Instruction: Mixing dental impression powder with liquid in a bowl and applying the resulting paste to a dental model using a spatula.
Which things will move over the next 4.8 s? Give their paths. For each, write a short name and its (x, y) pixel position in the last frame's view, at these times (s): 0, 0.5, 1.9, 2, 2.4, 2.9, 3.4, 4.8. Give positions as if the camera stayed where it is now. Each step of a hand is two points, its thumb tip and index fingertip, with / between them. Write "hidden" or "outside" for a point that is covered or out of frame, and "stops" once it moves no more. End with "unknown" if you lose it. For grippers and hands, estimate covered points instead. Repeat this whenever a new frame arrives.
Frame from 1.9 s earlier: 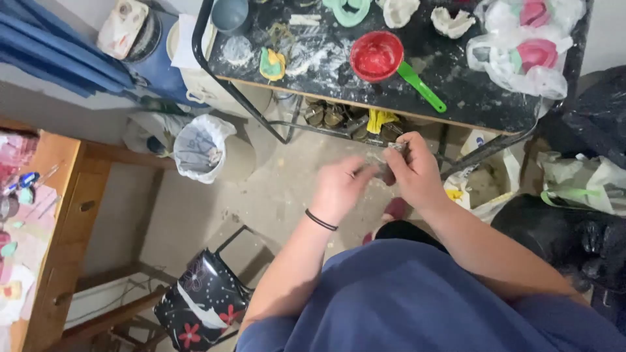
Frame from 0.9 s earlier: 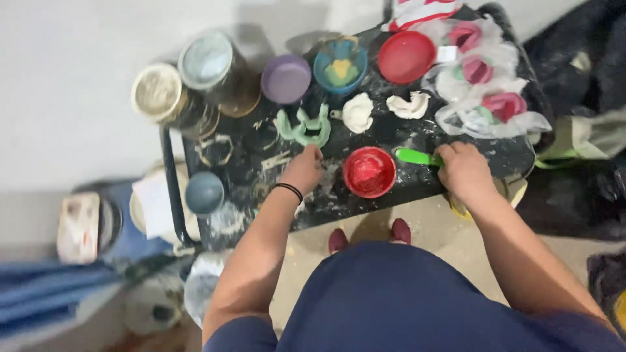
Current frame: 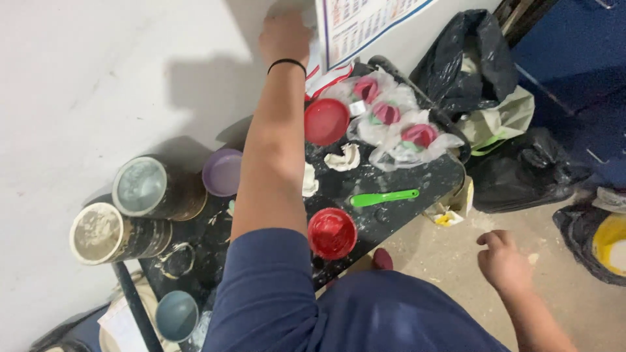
white and red powder bag: (328, 76) hidden (352, 191) stops
right hand: (488, 250)/(482, 244) (431, 215)/(423, 210) (402, 223)/(402, 189) (401, 223)/(400, 187) (399, 221)/(397, 184) (400, 219)/(397, 182) stops

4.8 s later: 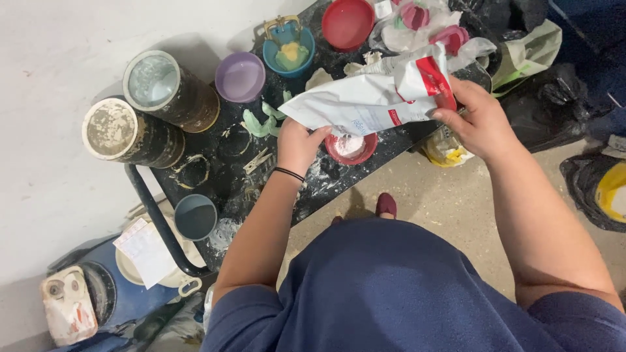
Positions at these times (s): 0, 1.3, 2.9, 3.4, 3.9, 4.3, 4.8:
red rubber mixing bowl: (351, 145) (351, 145) (351, 145) (351, 145) (351, 145) (350, 147) (276, 180)
white and red powder bag: (374, 98) (388, 100) outside outside outside outside outside
left hand: (327, 127)/(324, 117) (335, 125)/(328, 126) outside outside unknown
right hand: (435, 112)/(436, 75) (447, 120)/(455, 109) (482, 161)/(480, 150) (512, 166)/(509, 158) (386, 140)/(380, 131) (372, 142)/(363, 143) (292, 113)/(296, 108)

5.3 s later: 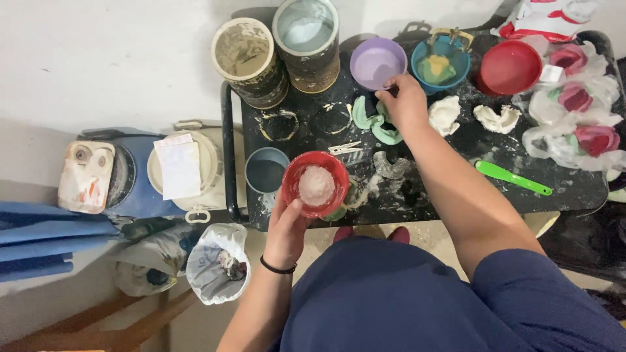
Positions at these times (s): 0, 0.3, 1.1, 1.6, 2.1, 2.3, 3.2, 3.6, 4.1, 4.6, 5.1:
red rubber mixing bowl: (316, 184) (336, 166) (423, 167) (431, 171) (429, 171) (428, 170) (425, 169) (410, 176) (354, 201) (358, 192) (436, 174)
purple bowl: (379, 65) (394, 76) (496, 148) (504, 154) (506, 154) (506, 151) (504, 149) (453, 95) (378, 63) stops
left hand: (299, 197)/(295, 174) (317, 181)/(315, 158) (403, 179)/(400, 156) (411, 181)/(410, 161) (408, 180)/(406, 160) (405, 179)/(405, 158) (402, 177)/(402, 158) (387, 185)/(388, 158) (330, 203)/(330, 173) (340, 203)/(346, 172) (418, 177)/(421, 148)
right hand: (379, 92)/(388, 85) (397, 109)/(415, 97) (502, 190)/(526, 175) (513, 194)/(536, 185) (515, 192)/(540, 185) (518, 191)/(542, 184) (518, 187)/(541, 181) (464, 125)/(477, 121) (373, 87)/(387, 85) (418, 110)/(426, 94) (528, 193)/(537, 186)

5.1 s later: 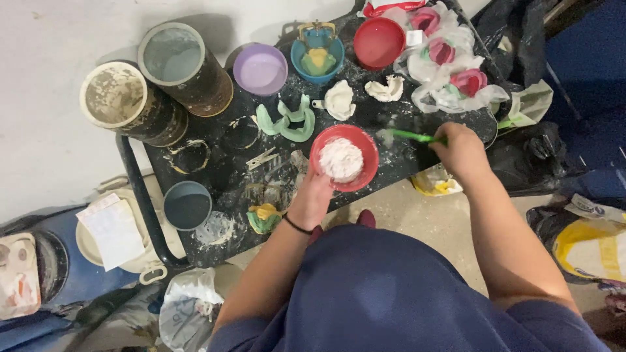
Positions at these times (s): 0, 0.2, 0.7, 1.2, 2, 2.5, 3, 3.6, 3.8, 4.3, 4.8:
red rubber mixing bowl: (344, 157) (364, 153) (381, 152) (381, 158) (376, 157) (384, 162) (376, 161) (387, 165) (379, 160) (377, 152) (370, 149)
green spatula: (416, 137) (419, 139) (386, 160) (391, 156) (385, 167) (395, 150) (397, 170) (400, 163) (402, 160) (402, 160) (390, 150)
left hand: (328, 165)/(326, 138) (341, 152)/(348, 132) (356, 138)/(378, 131) (360, 134)/(383, 134) (356, 132)/(377, 132) (364, 135)/(384, 136) (360, 135)/(378, 138) (372, 136)/(388, 139) (363, 132)/(382, 131) (360, 134)/(372, 123) (353, 138)/(358, 122)
right hand: (434, 147)/(438, 139) (440, 141)/(434, 132) (415, 151)/(420, 160) (418, 145)/(427, 156) (413, 156)/(419, 168) (413, 144)/(417, 157) (415, 157)/(421, 170) (402, 150)/(411, 158) (415, 153)/(426, 162) (405, 162)/(435, 170) (395, 154)/(422, 162)

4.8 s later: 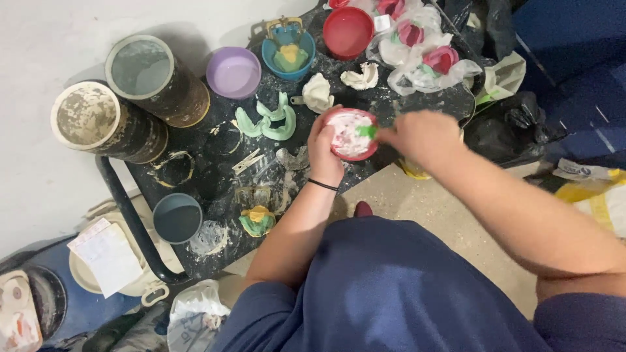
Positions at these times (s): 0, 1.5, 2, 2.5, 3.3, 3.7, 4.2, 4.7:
red rubber mixing bowl: (352, 135) (247, 168) (266, 161) (274, 162) (274, 162) (271, 163) (264, 171) (256, 173)
green spatula: (370, 131) (282, 170) (303, 165) (312, 168) (313, 168) (310, 169) (301, 178) (294, 178)
purple bowl: (234, 72) (234, 74) (276, 108) (286, 116) (285, 119) (281, 117) (232, 75) (233, 70)
left hand: (334, 127)/(337, 110) (214, 178)/(223, 157) (233, 165)/(246, 143) (243, 165)/(256, 144) (244, 165)/(256, 143) (240, 166)/(254, 143) (229, 174)/(239, 157) (213, 180)/(229, 159)
right hand: (376, 137)/(405, 141) (252, 105)/(262, 90) (307, 136)/(314, 119) (314, 137)/(325, 125) (315, 136)/(327, 128) (312, 137)/(322, 124) (247, 100)/(256, 91) (245, 96)/(252, 81)

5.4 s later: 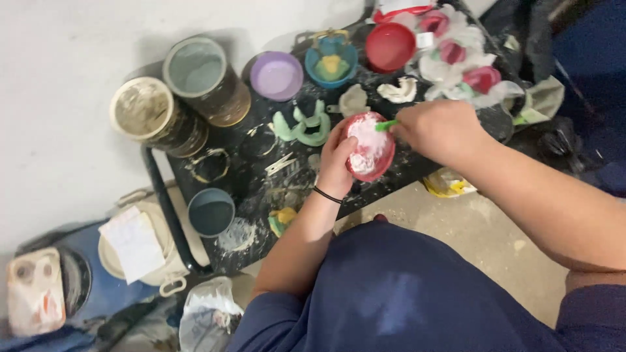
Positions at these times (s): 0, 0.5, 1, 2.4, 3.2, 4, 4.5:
red rubber mixing bowl: (368, 147) (394, 140) (408, 153) (392, 133) (401, 141) (416, 145) (403, 134)
green spatula: (385, 125) (412, 120) (424, 120) (395, 167) (423, 136) (441, 122) (419, 152)
left hand: (359, 137)/(354, 118) (381, 126)/(384, 110) (409, 141)/(407, 124) (385, 123)/(373, 105) (399, 138)/(394, 112) (417, 137)/(403, 119) (396, 137)/(377, 115)
right hand: (402, 130)/(409, 129) (429, 124)/(434, 125) (435, 125)/(439, 116) (401, 184)/(397, 165) (437, 141)/(440, 138) (457, 132)/(454, 122) (429, 158)/(429, 165)

